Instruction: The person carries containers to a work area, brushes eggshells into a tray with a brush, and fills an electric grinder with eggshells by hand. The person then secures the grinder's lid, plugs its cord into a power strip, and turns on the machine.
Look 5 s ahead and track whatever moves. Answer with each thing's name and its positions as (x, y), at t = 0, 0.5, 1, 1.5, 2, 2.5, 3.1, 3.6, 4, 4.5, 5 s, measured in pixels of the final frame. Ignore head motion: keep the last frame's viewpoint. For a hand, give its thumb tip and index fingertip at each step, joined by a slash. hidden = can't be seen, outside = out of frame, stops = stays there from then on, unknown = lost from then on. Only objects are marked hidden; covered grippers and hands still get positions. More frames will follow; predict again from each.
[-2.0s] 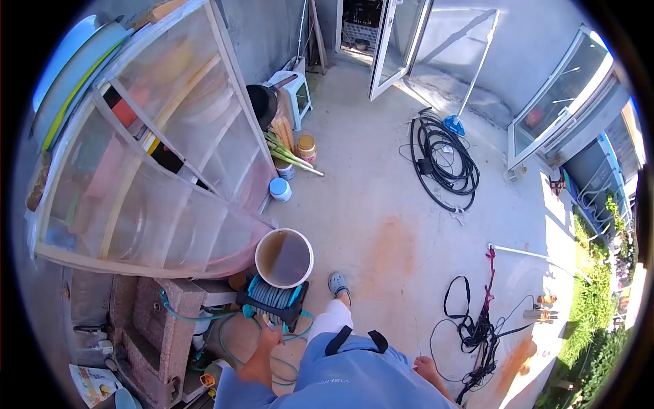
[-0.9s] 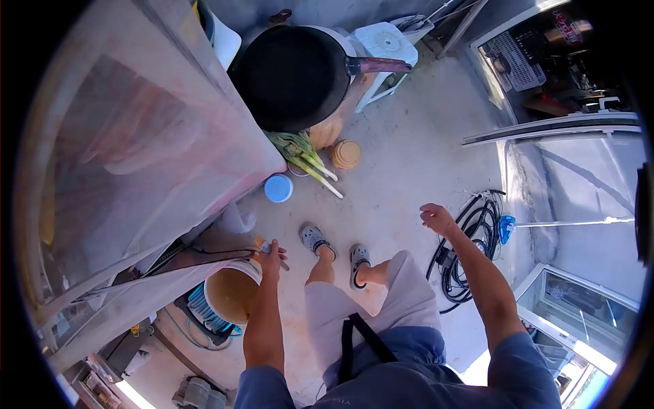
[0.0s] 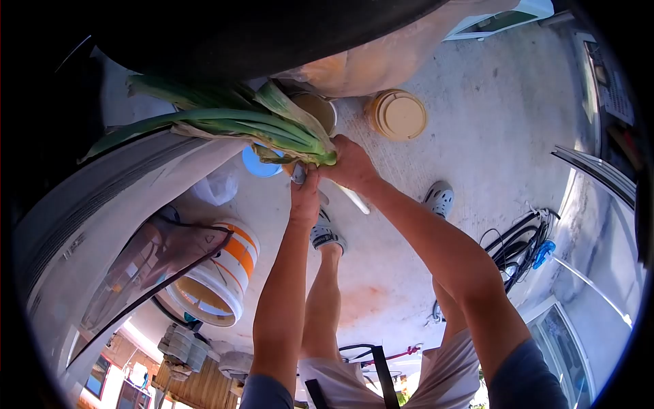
small brush: (297, 173) (355, 259) (450, 217) (404, 269) (403, 303) (384, 301) (279, 206) (263, 153) (262, 154) (286, 165) (310, 176)
bunch of green onions: (305, 146) (369, 230) (477, 199) (572, 64) outside stops
white jar with blue lid: (263, 161) (263, 161) (263, 161) (263, 161) (263, 161) (263, 161) (263, 161) (270, 151) (272, 152) (308, 166) (308, 169)
white tin with olive-gold lid: (313, 112) (313, 112) (313, 112) (313, 112) (313, 112) (313, 112) (313, 112) (297, 123) (306, 123) (351, 157) (352, 159)
left hand: (314, 164)/(309, 154) (368, 258)/(362, 243) (458, 227)/(455, 205) (411, 273)/(408, 257) (412, 304)/(400, 290) (396, 301)/(398, 294) (296, 211)/(275, 207) (287, 161)/(244, 146) (284, 166)/(242, 145) (323, 186)/(296, 150) (323, 190)/(292, 156)
right hand: (316, 168)/(323, 154) (367, 262)/(366, 248) (453, 220)/(456, 202) (559, 53)/(551, 52) unknown

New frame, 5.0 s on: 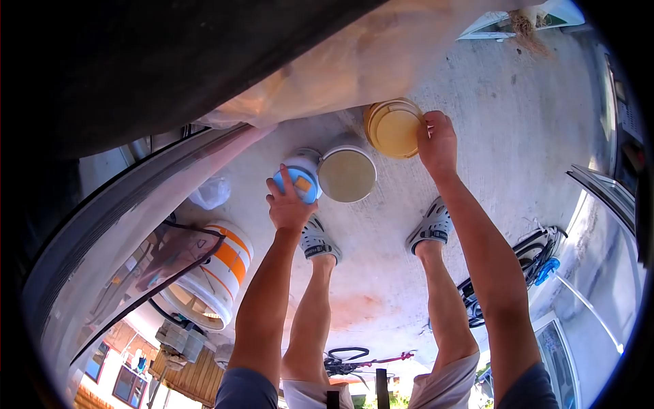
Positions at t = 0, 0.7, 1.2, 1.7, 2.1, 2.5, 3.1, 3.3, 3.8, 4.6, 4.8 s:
small brush: (300, 188) (301, 190) (301, 187) (300, 185) (299, 183) (299, 181) (299, 179) (291, 181) (229, 312) outside outside
white jar with blue lid: (299, 179) (298, 179) (298, 178) (299, 176) (298, 176) (295, 175) (296, 177) (295, 184) (238, 317) outside outside
white tin with olive-gold lid: (346, 172) (346, 172) (346, 172) (346, 172) (346, 172) (339, 167) (339, 163) (341, 162) (423, 242) outside outside
yellow and red canister: (394, 128) (399, 130) (399, 132) (395, 138) (405, 147) (410, 149) (413, 149) (413, 143) (512, 268) outside outside
left hand: (314, 202)/(280, 166) (314, 201)/(281, 163) (313, 203)/(280, 166) (313, 197)/(282, 160) (313, 198)/(284, 162) (314, 197)/(276, 161) (321, 191)/(277, 165) (315, 193)/(270, 167) (259, 324)/(206, 301) outside outside
right hand: (421, 127)/(424, 118) (431, 133)/(432, 122) (432, 125)/(431, 121) (403, 145)/(420, 122) (419, 150)/(422, 129) (331, 193)/(354, 143) (320, 189)/(347, 139) (329, 188)/(352, 137) (428, 272)/(490, 219) outside outside

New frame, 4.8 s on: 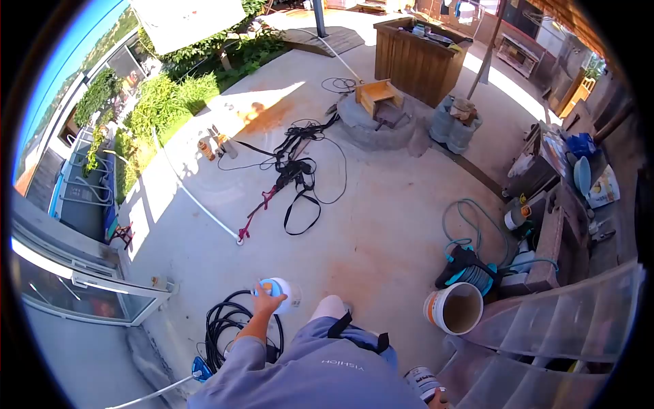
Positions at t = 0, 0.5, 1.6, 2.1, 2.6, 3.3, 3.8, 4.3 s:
small brush: (267, 288) (265, 266) (257, 99) (268, 105) (268, 53) (286, 44) (313, 28) (340, 8)
white jar with blue lid: (274, 294) (278, 270) (268, 100) (272, 106) (274, 55) (290, 46) (317, 29) (343, 9)
white tin with olive-gold lid: (423, 384) (446, 250) (396, 113) (369, 61) (344, 57) (353, 37) (368, 29) hidden
yellow and red canister: (431, 350) (469, 269) (404, 113) (382, 52) (347, 51) (355, 32) (363, 26) hidden
left hand: (284, 298)/(255, 282) (284, 272)/(253, 263) (270, 100)/(251, 99) (279, 102)/(261, 109) (275, 54)/(265, 54) (293, 44)/(283, 46) (318, 28)/(310, 28) (344, 9)/(339, 8)
right hand: (436, 385)/(450, 395) (456, 242)/(475, 247) (397, 98)/(414, 104) (368, 52)/(382, 52) (346, 48)/(358, 51) (353, 31)/(363, 33) (370, 22)/(377, 26) (379, 25)/(383, 28)

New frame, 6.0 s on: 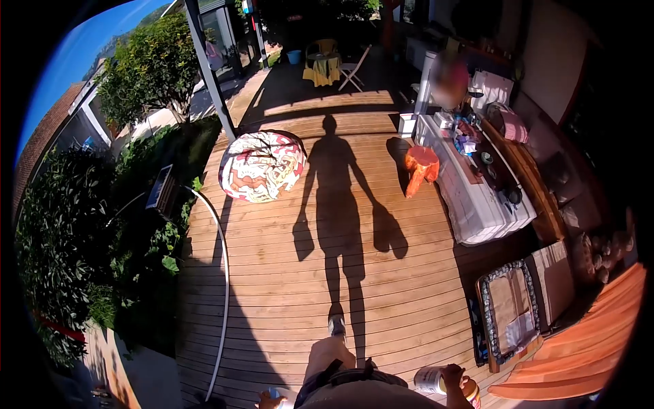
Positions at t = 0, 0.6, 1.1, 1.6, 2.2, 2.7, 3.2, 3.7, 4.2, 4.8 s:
small brush: hidden (267, 180) (275, 187) (267, 101) (272, 100) (251, 71) (244, 75) (227, 66) (215, 74) (203, 83)
white jar with blue lid: (280, 398) (278, 181) (289, 188) (276, 102) (279, 100) (256, 71) (249, 74) (231, 66) (227, 71) (206, 82)
white tin with olive-gold lid: (433, 380) (407, 233) (375, 144) (364, 120) (330, 77) (306, 69) (294, 67) (272, 60) (253, 59) (225, 64)
yellow and red canister: (469, 392) (440, 228) (388, 134) (382, 112) (343, 70) hidden hidden hidden hidden hidden
left hand: (289, 398)/(264, 389) (283, 187)/(259, 178) (293, 180)/(270, 190) (277, 103)/(266, 97) (281, 97)/(270, 103) (257, 71)/(247, 72) (251, 72)/(241, 78) (232, 65)/(224, 68) (227, 69)/(221, 74) (206, 81)/(201, 85)
right hand: (439, 371)/(461, 366) (409, 221)/(412, 224) (384, 122)/(391, 129) (363, 115)/(369, 115) (330, 73)/(340, 72) (307, 66)/(316, 66) (294, 63)/(300, 65) (272, 57)/(277, 56) (252, 57)/(257, 56) (224, 62)/(228, 61)

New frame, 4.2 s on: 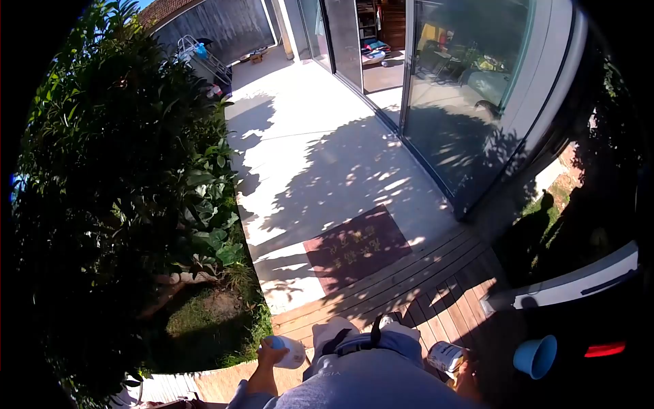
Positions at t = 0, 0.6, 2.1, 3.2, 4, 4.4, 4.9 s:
small brush: (266, 298) (292, 210) (253, 83) (235, 65) (229, 51) stops
white jar with blue lid: (285, 351) (304, 214) (259, 83) (240, 65) (232, 51) stops
white tin with olive-gold lid: (448, 359) (431, 202) (321, 74) (282, 53) (264, 42) (261, 40) (260, 37)
yellow and red canister: hidden hidden hidden (285, 51) (264, 41) (264, 37) (261, 33)
left hand: (289, 351)/(259, 338) (308, 212)/(284, 210) (261, 81)/(249, 85) (241, 63)/(233, 67) (233, 50)/(227, 52) stops
right hand: (460, 350)/(472, 358) (438, 187)/(453, 196) (320, 68)/(331, 68) (283, 49)/(290, 50) (264, 37)/(268, 39) (261, 37)/(266, 36) (258, 34)/(263, 33)

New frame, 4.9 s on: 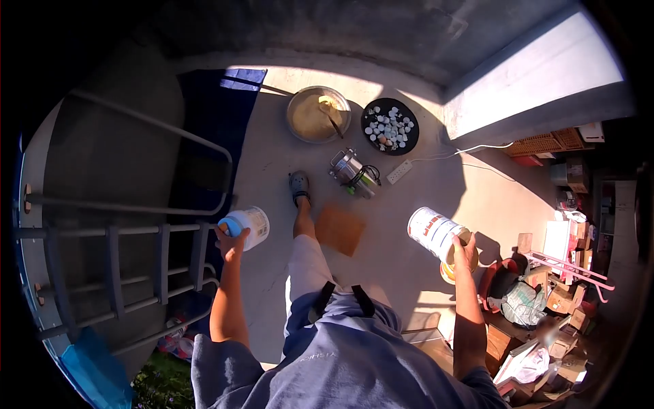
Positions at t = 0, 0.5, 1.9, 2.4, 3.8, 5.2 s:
small brush: (224, 228) (281, 134) (253, 132) hidden hidden (284, 122)
white jar with blue lid: (245, 228) (288, 140) (285, 157) stops
white tin with olive-gold lid: (438, 233) (423, 160) (427, 219) hidden (404, 173) (398, 217)
yellow and red canister: (457, 266) (438, 150) (430, 233) (414, 248) hidden (374, 232)
small wooden stool: (339, 229) (339, 229) (339, 229) (337, 218) (357, 187) hidden
left hand: (249, 233)/(215, 226) (293, 147)/(276, 127) (261, 139)/(251, 139) (295, 230)/(293, 233) (303, 200)/(301, 204) (287, 131)/(285, 132)
right hand: (452, 235)/(472, 234) (428, 153)/(445, 148) (421, 209)/(435, 218) (420, 222)/(426, 225) (389, 170)/(384, 179) (392, 217)/(394, 216)

